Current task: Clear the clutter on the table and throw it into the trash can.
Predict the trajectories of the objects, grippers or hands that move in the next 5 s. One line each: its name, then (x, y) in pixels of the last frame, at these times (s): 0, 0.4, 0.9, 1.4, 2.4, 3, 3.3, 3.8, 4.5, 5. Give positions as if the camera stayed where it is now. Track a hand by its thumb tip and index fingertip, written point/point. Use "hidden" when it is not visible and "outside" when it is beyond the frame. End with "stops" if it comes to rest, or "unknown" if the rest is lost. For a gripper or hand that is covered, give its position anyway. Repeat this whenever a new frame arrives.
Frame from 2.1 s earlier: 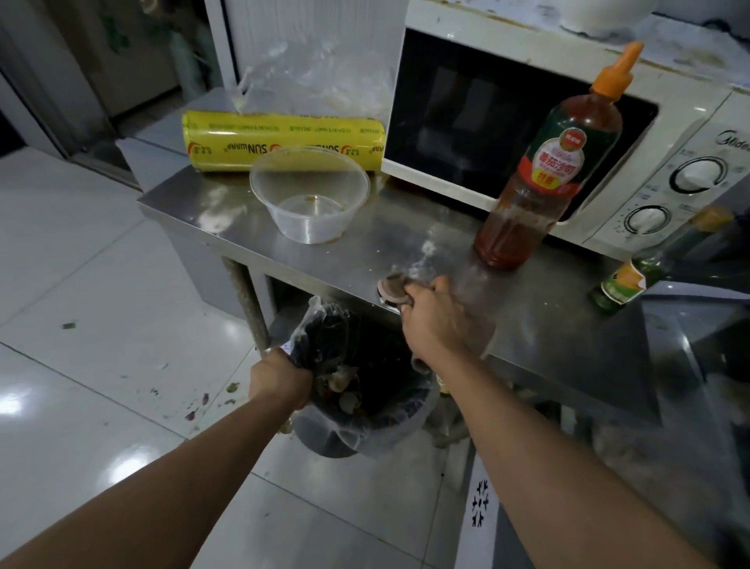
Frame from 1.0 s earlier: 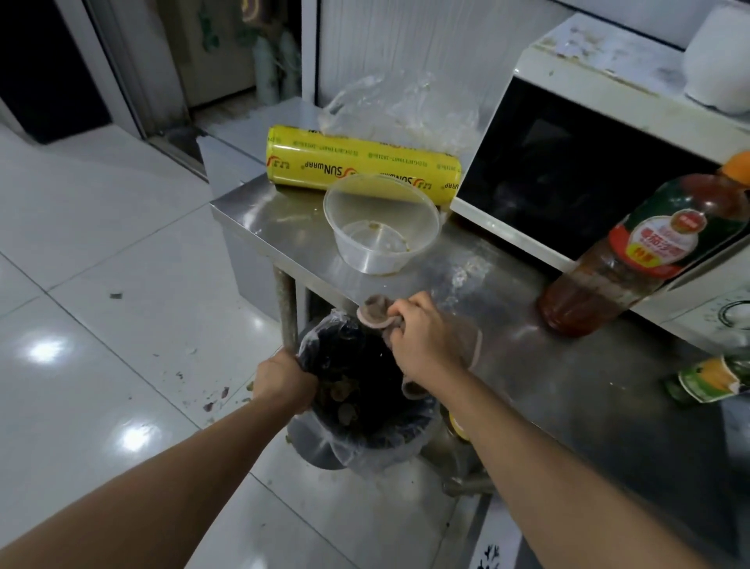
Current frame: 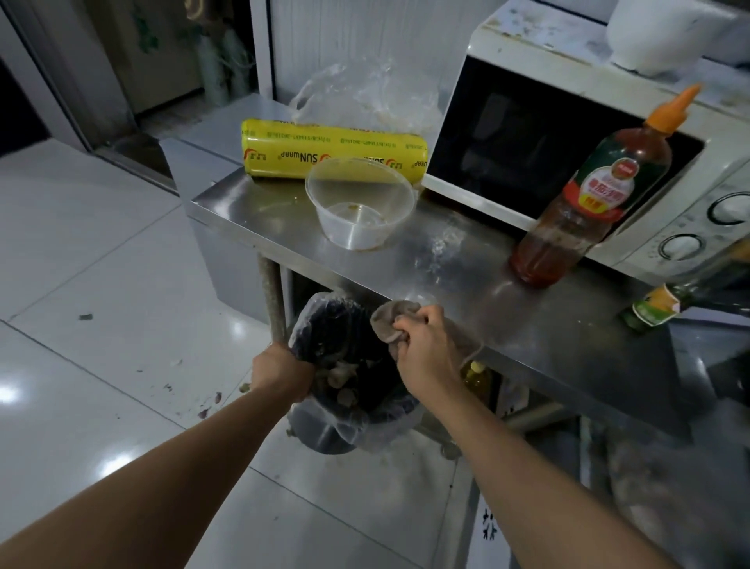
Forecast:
small black trash can with clear liner: (352, 372) (331, 379) (349, 442) (349, 468) (342, 473) (351, 471) stops
brown cleaning cloth: (396, 324) (360, 355) (389, 412) (385, 463) (364, 461) (411, 446) (469, 413) (634, 372) stops
left hand: (298, 371)/(298, 367) (276, 374)/(274, 363) (298, 447)/(296, 439) (317, 476)/(313, 470) (320, 477)/(310, 460) (353, 448)/(346, 412) (400, 416)/(392, 377) (494, 350)/(475, 310) (492, 314)/(475, 279) (389, 275)/(366, 243)
right hand: (401, 334)/(394, 320) (363, 337)/(356, 324) (400, 405)/(393, 387) (389, 458)/(389, 441) (366, 471)/(367, 449) (419, 468)/(417, 432) (498, 450)/(492, 407) (717, 388)/(720, 342) (612, 354)/(629, 315) (490, 299)/(509, 257)

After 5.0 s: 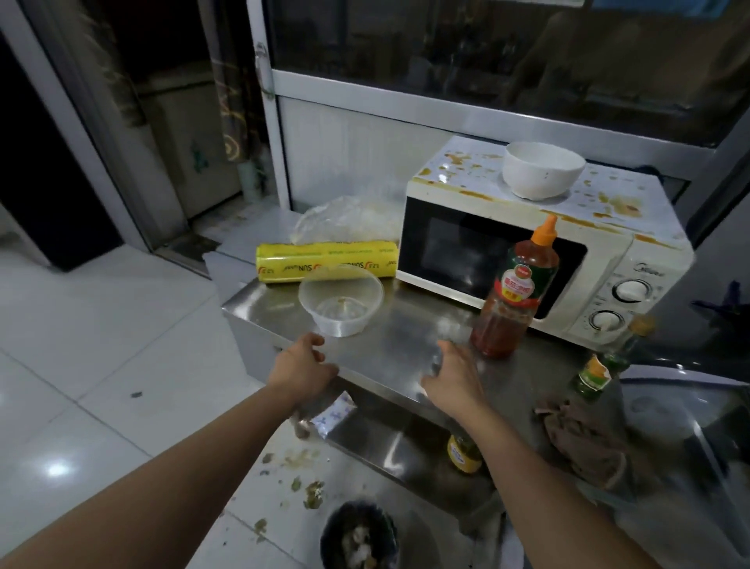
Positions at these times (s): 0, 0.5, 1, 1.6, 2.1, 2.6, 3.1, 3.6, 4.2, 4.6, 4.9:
clear plastic bag: (348, 221) (348, 221) (348, 221) (348, 221) (331, 219) (334, 218) (355, 227) (346, 213) (333, 205) (354, 219) (360, 228)
small white AD drink bottle: hidden hidden hidden (362, 209) (362, 209) (362, 209) (362, 209) (362, 209) (362, 209) (370, 206) (383, 228)
left hand: (334, 362)/(321, 338) (182, 323)/(178, 303) (162, 278)/(167, 261) (226, 216)/(229, 205) (261, 188)/(270, 182) (296, 194)/(309, 188) (335, 210)/(343, 209) (327, 203)/(339, 207) (310, 183)/(323, 188) (344, 193)/(357, 191) (359, 213)/(375, 202)
right hand: (418, 372)/(436, 337) (280, 333)/(308, 301) (253, 290)/(287, 264) (296, 213)/(333, 193) (320, 216)/(347, 202) (342, 221)/(351, 211) (353, 227)/(377, 200) (301, 208)/(348, 196) (323, 196)/(325, 193) (346, 212)/(346, 205) (358, 220)/(357, 212)

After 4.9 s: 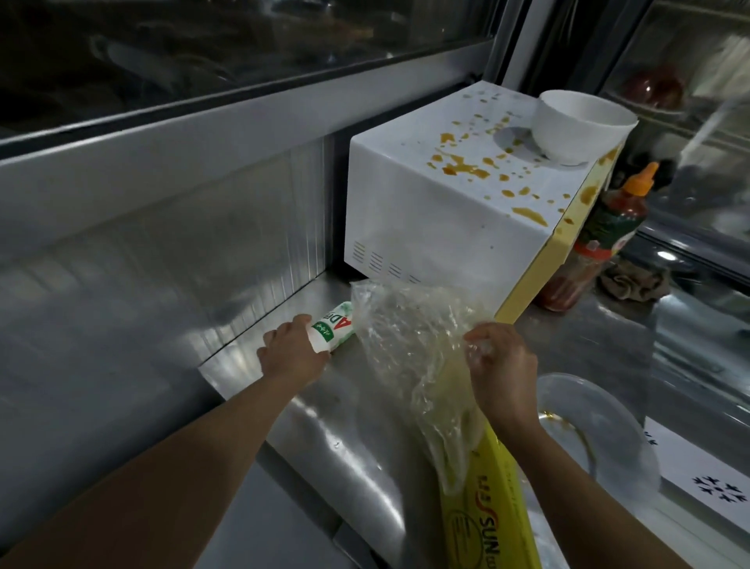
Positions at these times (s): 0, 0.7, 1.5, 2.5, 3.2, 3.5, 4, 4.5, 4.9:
clear plastic bag: (420, 358) (447, 358) outside outside outside outside (711, 473) (599, 495) (549, 513)
small white AD drink bottle: (332, 328) (346, 327) (681, 421) outside (749, 429) (720, 447) (664, 512) (592, 539) (559, 545)
left hand: (327, 351)/(307, 314) (342, 361)/(317, 337) (704, 499)/(663, 432) outside outside outside/(724, 460) (703, 537)/(664, 534) (615, 554)/(582, 553) (576, 559)/(551, 560)
right hand: (475, 351)/(467, 345) (526, 359)/(513, 348) outside outside outside outside (737, 435)/(739, 442) (609, 464)/(604, 469) (559, 500)/(548, 493)

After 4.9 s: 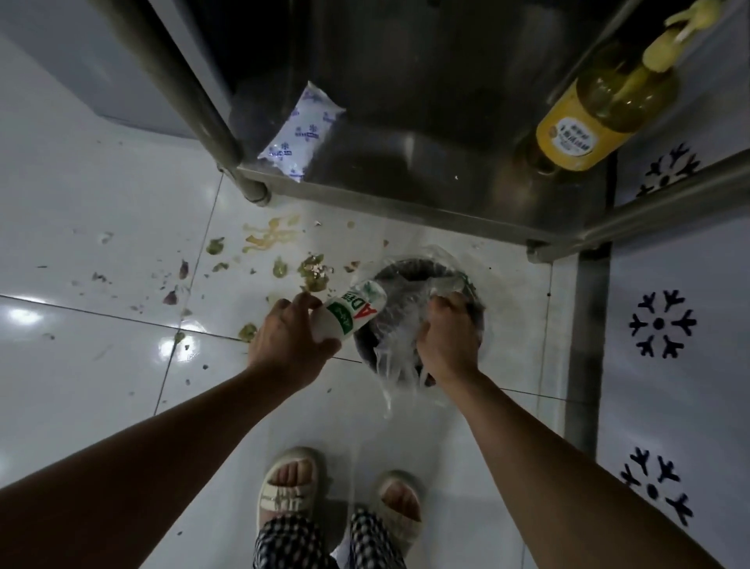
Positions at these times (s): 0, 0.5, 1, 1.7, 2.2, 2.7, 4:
clear plastic bag: (404, 323) (395, 338) (432, 345) (432, 345) (432, 345) (432, 345) hidden
small white AD drink bottle: (348, 312) (363, 315) (423, 314) (417, 328) (417, 328) (417, 328) hidden
left hand: (338, 337)/(317, 299) (354, 339)/(338, 302) (411, 335)/(402, 297) (415, 340)/(408, 290) (497, 319)/(476, 166) unknown
right hand: (429, 319)/(431, 302) (405, 335)/(415, 301) (454, 331)/(471, 296) (464, 348)/(490, 301) (636, 348)/(702, 211) unknown

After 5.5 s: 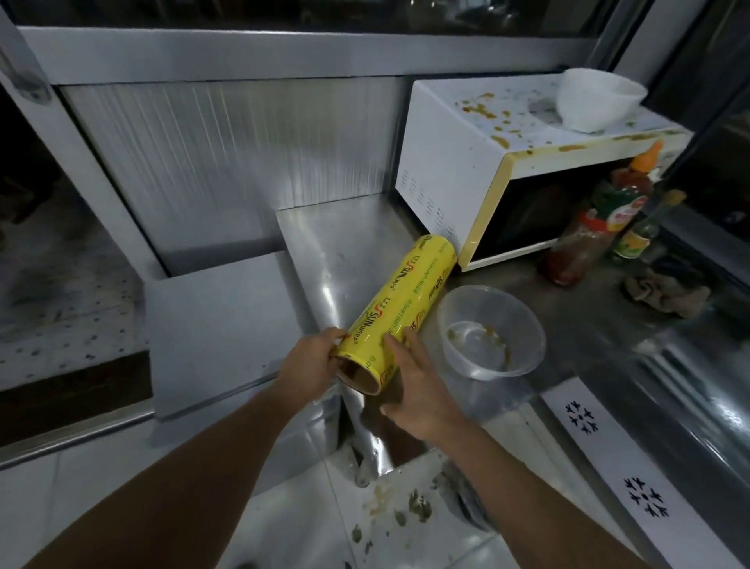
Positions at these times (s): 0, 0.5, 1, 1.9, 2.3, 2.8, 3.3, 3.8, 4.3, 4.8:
yellow cling film roll: (396, 312) (367, 289) (389, 214) (444, 198) (445, 198) (416, 165) (392, 139) stops
left hand: (338, 353)/(347, 332) (304, 294)/(304, 296) (346, 155)/(355, 153) (442, 153)/(451, 109) (444, 203)/(445, 170) (420, 171)/(412, 132) (399, 137)/(388, 112) (405, 140)/(387, 111) (385, 157)/(366, 124) (370, 226)/(371, 195)
right hand: (380, 402)/(386, 327) (319, 350)/(350, 275) (371, 213)/(395, 129) (459, 154)/(489, 105) (453, 137)/(492, 98) (421, 103)/(450, 66) (394, 79)/(417, 55) (400, 76)/(424, 52) (397, 131)/(428, 96) (392, 239)/(413, 217)

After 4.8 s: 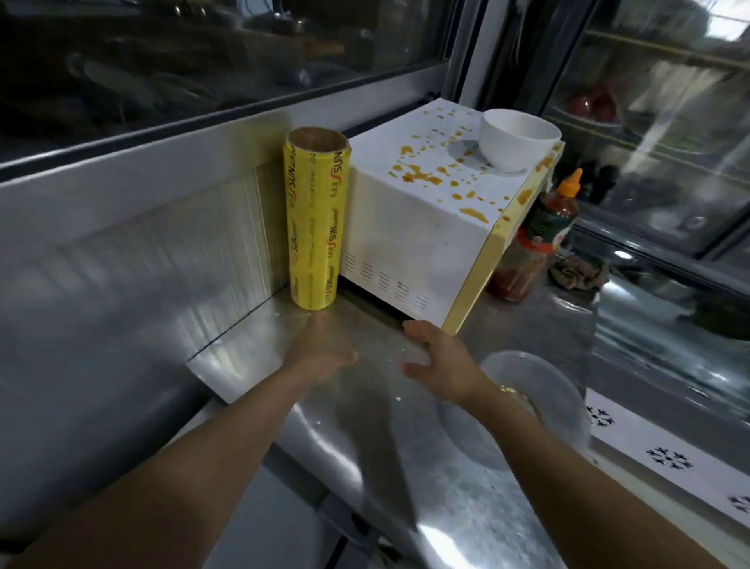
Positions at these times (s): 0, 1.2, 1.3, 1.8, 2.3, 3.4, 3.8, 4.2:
left hand: (357, 353)/(329, 307) (363, 391)/(355, 362) (362, 391)/(354, 362) (362, 391)/(354, 365) (361, 391)/(353, 366) (461, 378)/(454, 351) (566, 378)/(558, 345) (573, 370)/(567, 341)
right hand: (401, 364)/(404, 322) (415, 396)/(405, 393) (413, 396)/(405, 389) (413, 398)/(407, 392) (390, 386)/(391, 385) (558, 378)/(557, 382) (670, 399)/(666, 402) (667, 416)/(660, 413)

